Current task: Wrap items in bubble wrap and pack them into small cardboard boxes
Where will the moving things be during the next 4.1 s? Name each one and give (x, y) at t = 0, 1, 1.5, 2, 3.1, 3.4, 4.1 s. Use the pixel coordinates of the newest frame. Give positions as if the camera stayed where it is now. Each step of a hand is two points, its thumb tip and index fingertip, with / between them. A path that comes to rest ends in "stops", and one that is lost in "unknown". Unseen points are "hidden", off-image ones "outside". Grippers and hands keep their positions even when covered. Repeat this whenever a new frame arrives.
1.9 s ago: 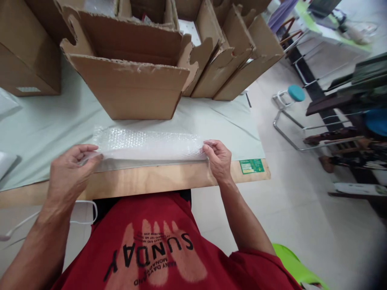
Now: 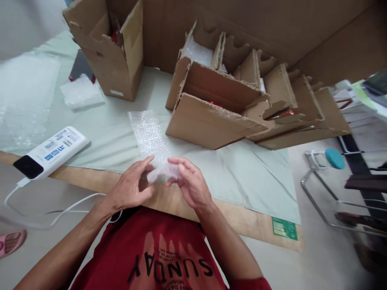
long bubble wrap sheet: (152, 147) (144, 143) (150, 151) (148, 159) (199, 183) (316, 130) (238, 107)
left hand: (151, 182)/(156, 158) (147, 169)/(147, 159) (143, 165)/(142, 158) (140, 168)/(140, 159) (184, 183)/(188, 155) (210, 144)/(238, 97) (196, 125)/(220, 111)
right hand: (178, 164)/(169, 162) (167, 167)/(158, 163) (166, 164)/(163, 153) (160, 165)/(155, 155) (196, 187)/(191, 173) (322, 136)/(322, 127) (242, 107)/(236, 112)

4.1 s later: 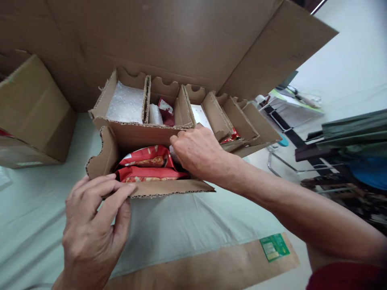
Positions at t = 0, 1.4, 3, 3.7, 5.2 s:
long bubble wrap sheet: (174, 153) (81, 92) stops
small cardboard box with red packets: (148, 161) (159, 180) outside (27, 162) (53, 109)
small cardboard box with red and pink packets: (31, 117) (31, 117) (31, 117) (31, 117) outside
left hand: (124, 197)/(142, 181) (126, 226)/(113, 200) outside (90, 219)/(35, 197) outside
right hand: (180, 148)/(177, 152) (194, 213)/(194, 200) unknown

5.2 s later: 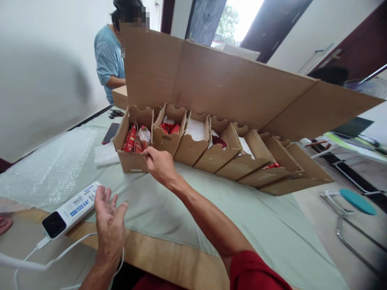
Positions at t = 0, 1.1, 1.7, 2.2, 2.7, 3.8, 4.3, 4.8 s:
small cardboard box with red and pink packets: (134, 139) (195, 171) (196, 166) stops
small bubble wrap sheet: (106, 155) (106, 155) (106, 155) (103, 155) (183, 216) (211, 245) (198, 239) (193, 240)
left hand: (125, 197)/(101, 183) (175, 181)/(161, 162) (166, 217)/(161, 193) (164, 231)/(172, 210) (159, 232)/(168, 210) (195, 238)/(186, 244) (173, 273)/(168, 289) (164, 229)/(165, 215)
right hand: (145, 155)/(141, 155) (209, 193)/(209, 183) (183, 200)/(179, 200) (108, 158)/(111, 152) (202, 217)/(203, 222) (238, 226)/(229, 227) (225, 214)/(221, 209) (221, 230)/(220, 233)

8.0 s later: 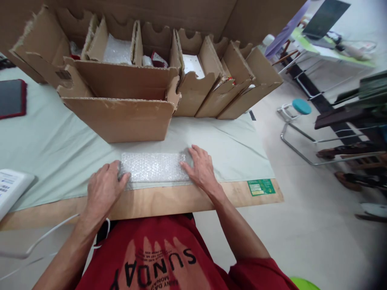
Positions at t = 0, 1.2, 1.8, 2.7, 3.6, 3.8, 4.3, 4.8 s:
small cardboard box with red and pink packets: (123, 103) (123, 103) (123, 103) (123, 103) (123, 103) (123, 103) (123, 103) (127, 97)
small bubble wrap sheet: (154, 168) (153, 180) (154, 173) (153, 174) (147, 178) (151, 181) (166, 171) (170, 71)
left hand: (126, 171)/(119, 163) (147, 213)/(154, 195) (142, 190)/(142, 182) (143, 195)/(146, 185) (144, 181)/(146, 175) (147, 184)/(150, 177) (140, 162)/(140, 141) (96, 116)/(97, 106)
right hand: (182, 162)/(185, 153) (171, 210)/(166, 200) (163, 186)/(162, 169) (164, 190)/(155, 187) (156, 185)/(149, 180) (156, 192)/(156, 172) (174, 166)/(171, 165) (182, 66)/(175, 66)

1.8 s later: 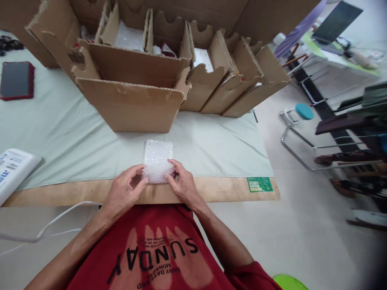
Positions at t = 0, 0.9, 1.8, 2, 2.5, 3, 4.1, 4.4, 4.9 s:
small cardboard box with red and pink packets: (133, 90) (133, 90) (133, 90) (133, 90) (133, 90) (138, 82) (137, 82) (139, 94) (147, 136)
small bubble wrap sheet: (158, 162) (157, 162) (151, 166) (155, 169) (172, 158) (184, 58) (164, 95) stops
left hand: (146, 177)/(146, 169) (147, 181)/(150, 173) (149, 168)/(150, 163) (152, 171)/(154, 165) (148, 148)/(150, 126) (108, 98)/(110, 88) (108, 113)/(52, 73) (119, 101)/(107, 86) (120, 151)/(113, 143)
right hand: (166, 175)/(166, 159) (167, 178)/(159, 175) (160, 172)/(154, 168) (161, 178)/(161, 160) (180, 154)/(178, 153) (197, 52)/(190, 52) (201, 70)/(194, 71) (173, 114)/(177, 95) (182, 151)/(184, 139)

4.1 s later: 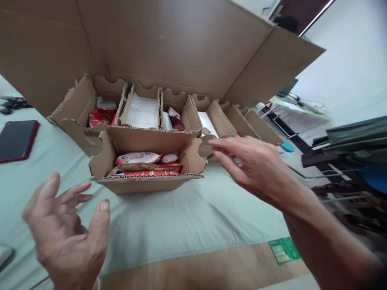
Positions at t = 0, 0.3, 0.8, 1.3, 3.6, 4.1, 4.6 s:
small cardboard box with red and pink packets: (148, 161) (147, 163) (156, 219) (146, 229) hidden (40, 124) (39, 121)
left hand: (114, 201)/(56, 173) (127, 181)/(114, 162) (122, 256)/(113, 236) (115, 284)/(99, 259) unknown
right hand: (213, 154)/(205, 151) (183, 185)/(184, 161) (201, 244)/(199, 221) (188, 256)/(187, 218) (93, 223)/(87, 197) (92, 222)/(84, 198) (92, 217)/(82, 201)

